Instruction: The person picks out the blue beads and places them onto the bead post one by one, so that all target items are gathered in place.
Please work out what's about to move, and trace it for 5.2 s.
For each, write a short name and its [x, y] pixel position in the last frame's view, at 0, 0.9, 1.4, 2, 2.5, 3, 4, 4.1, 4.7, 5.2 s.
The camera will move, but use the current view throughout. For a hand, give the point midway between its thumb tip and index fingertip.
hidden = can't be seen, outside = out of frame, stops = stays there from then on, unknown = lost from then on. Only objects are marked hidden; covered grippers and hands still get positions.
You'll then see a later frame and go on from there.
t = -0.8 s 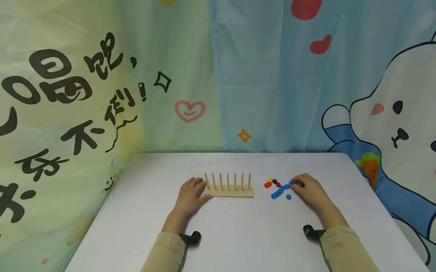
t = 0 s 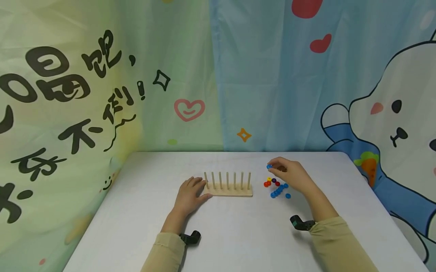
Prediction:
blue bead: [269, 167] [249, 171] [248, 179] [248, 186] stops
right hand: [272, 167] [252, 171] [253, 178] [252, 184] [253, 186] [267, 180] [293, 181] [293, 181] stops

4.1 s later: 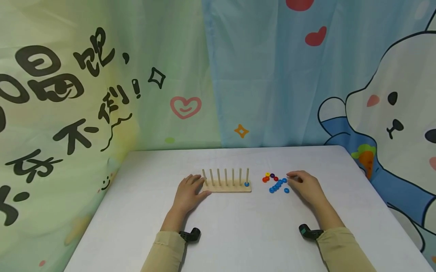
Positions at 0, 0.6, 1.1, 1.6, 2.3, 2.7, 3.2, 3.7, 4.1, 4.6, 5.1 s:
blue bead: [284, 181] [284, 181] [285, 179] [282, 173] [258, 164] [248, 167] [247, 171] [246, 179] stops
right hand: [291, 176] [289, 178] [289, 178] [285, 172] [261, 164] [252, 167] [252, 170] [251, 179] [250, 182] [252, 180] [273, 180]

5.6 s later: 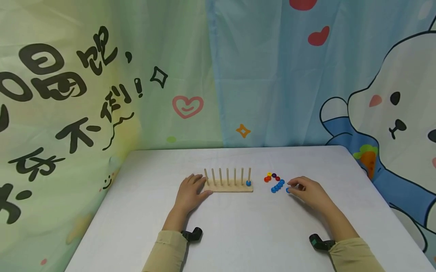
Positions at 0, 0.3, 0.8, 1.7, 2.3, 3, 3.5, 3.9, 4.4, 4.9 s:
blue bead: [288, 190] [288, 190] [289, 190] [285, 181] [260, 168] [250, 167] [249, 175] [248, 180] stops
right hand: [291, 185] [292, 187] [291, 188] [288, 181] [264, 168] [253, 168] [253, 175] [252, 179] [253, 180] [272, 174]

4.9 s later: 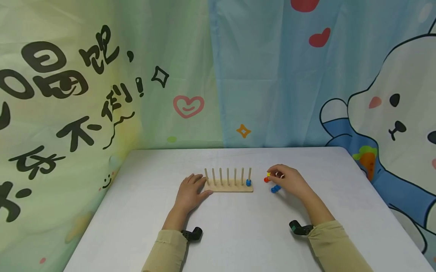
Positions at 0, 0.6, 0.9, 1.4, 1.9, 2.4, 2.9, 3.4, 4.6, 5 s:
blue bead: [282, 182] [282, 182] [282, 182] [282, 182] [283, 181] [283, 178] [277, 169] [260, 165] [250, 170] [249, 175]
right hand: [272, 174] [288, 179] [288, 179] [286, 180] [287, 180] [287, 177] [280, 169] [263, 165] [254, 169] [254, 174]

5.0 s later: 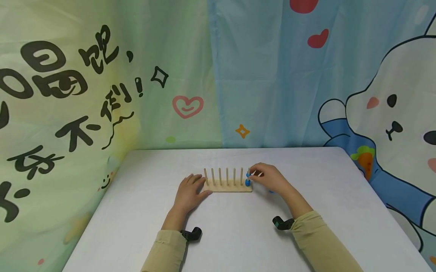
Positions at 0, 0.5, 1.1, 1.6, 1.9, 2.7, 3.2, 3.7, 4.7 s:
blue bead: [279, 184] [279, 184] [279, 184] [279, 184] [279, 184] [280, 183] [281, 182] [279, 174] [255, 165]
right hand: [253, 174] [253, 178] [263, 175] [283, 177] [284, 180] [284, 181] [284, 181] [282, 173] [259, 166]

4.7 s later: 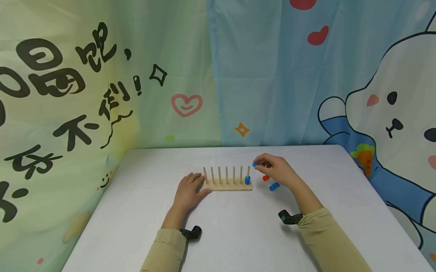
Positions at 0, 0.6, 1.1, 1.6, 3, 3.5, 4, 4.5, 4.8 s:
blue bead: [255, 164] [249, 165] [247, 171] [247, 176] stops
blue bead: [277, 184] [277, 184] [277, 184] [277, 184] [277, 184] [277, 184] [278, 184] [280, 182] [281, 177]
right hand: [258, 164] [253, 165] [252, 171] [252, 175] [284, 180] [282, 181] [282, 183] [284, 181] [284, 177]

